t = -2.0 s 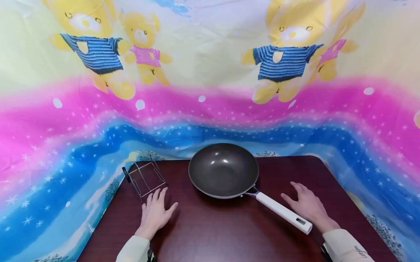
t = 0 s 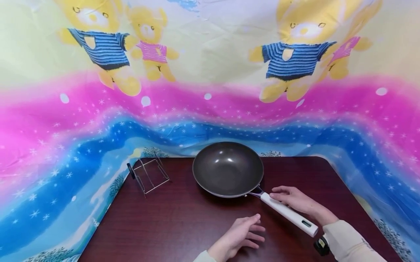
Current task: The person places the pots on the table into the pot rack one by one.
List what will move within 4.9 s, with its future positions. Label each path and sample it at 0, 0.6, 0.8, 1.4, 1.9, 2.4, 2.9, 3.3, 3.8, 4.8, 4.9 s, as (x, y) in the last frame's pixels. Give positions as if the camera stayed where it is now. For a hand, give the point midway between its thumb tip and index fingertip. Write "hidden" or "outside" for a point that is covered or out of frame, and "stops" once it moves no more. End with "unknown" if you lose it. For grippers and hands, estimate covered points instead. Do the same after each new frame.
left hand: (263, 220) (280, 222) (282, 221) (289, 222) (296, 216) (303, 217) (302, 220) (298, 223) (296, 223) (290, 224) (290, 223)
right hand: (275, 194) (272, 196) (270, 197) (269, 200) (268, 202) (266, 205) (261, 207) (258, 210) (255, 212) (252, 210) (252, 210)

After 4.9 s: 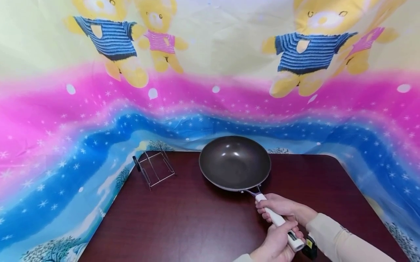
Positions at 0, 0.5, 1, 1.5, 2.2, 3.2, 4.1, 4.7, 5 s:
white frying pan with dark interior: (240, 170) (240, 166) (240, 160) (234, 155) (225, 150) (216, 136) (207, 125) (203, 122) (197, 121)
left hand: (299, 223) (298, 224) (294, 226) (286, 230) (276, 233) (263, 223) (249, 215) (239, 212) (232, 212)
right hand: (259, 207) (260, 207) (256, 205) (249, 204) (239, 203) (230, 197) (221, 191) (217, 193) (211, 194)

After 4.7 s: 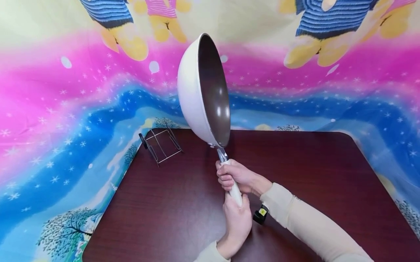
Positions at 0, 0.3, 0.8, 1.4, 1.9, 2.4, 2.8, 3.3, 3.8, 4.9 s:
white frying pan with dark interior: (207, 101) (201, 100) (192, 98) (178, 97) (166, 94) (152, 97) (142, 103) (138, 109) (141, 113) (149, 119)
left hand: (245, 193) (238, 193) (228, 191) (216, 187) (206, 183) (197, 183) (193, 185) (190, 187) (190, 189) (194, 193)
right hand: (222, 174) (216, 175) (207, 175) (195, 172) (184, 167) (175, 169) (170, 173) (167, 175) (167, 175) (172, 178)

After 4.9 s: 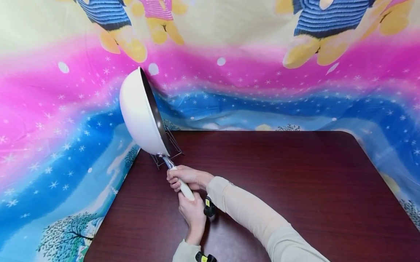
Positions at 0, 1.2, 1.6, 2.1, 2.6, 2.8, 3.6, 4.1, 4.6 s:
white frying pan with dark interior: (148, 121) (155, 125) (156, 126) (159, 126) (160, 128) (161, 128) (164, 128) stops
right hand: (171, 180) (177, 182) (177, 182) (177, 181) (177, 180) (177, 180) (175, 175) (172, 171) (171, 170)

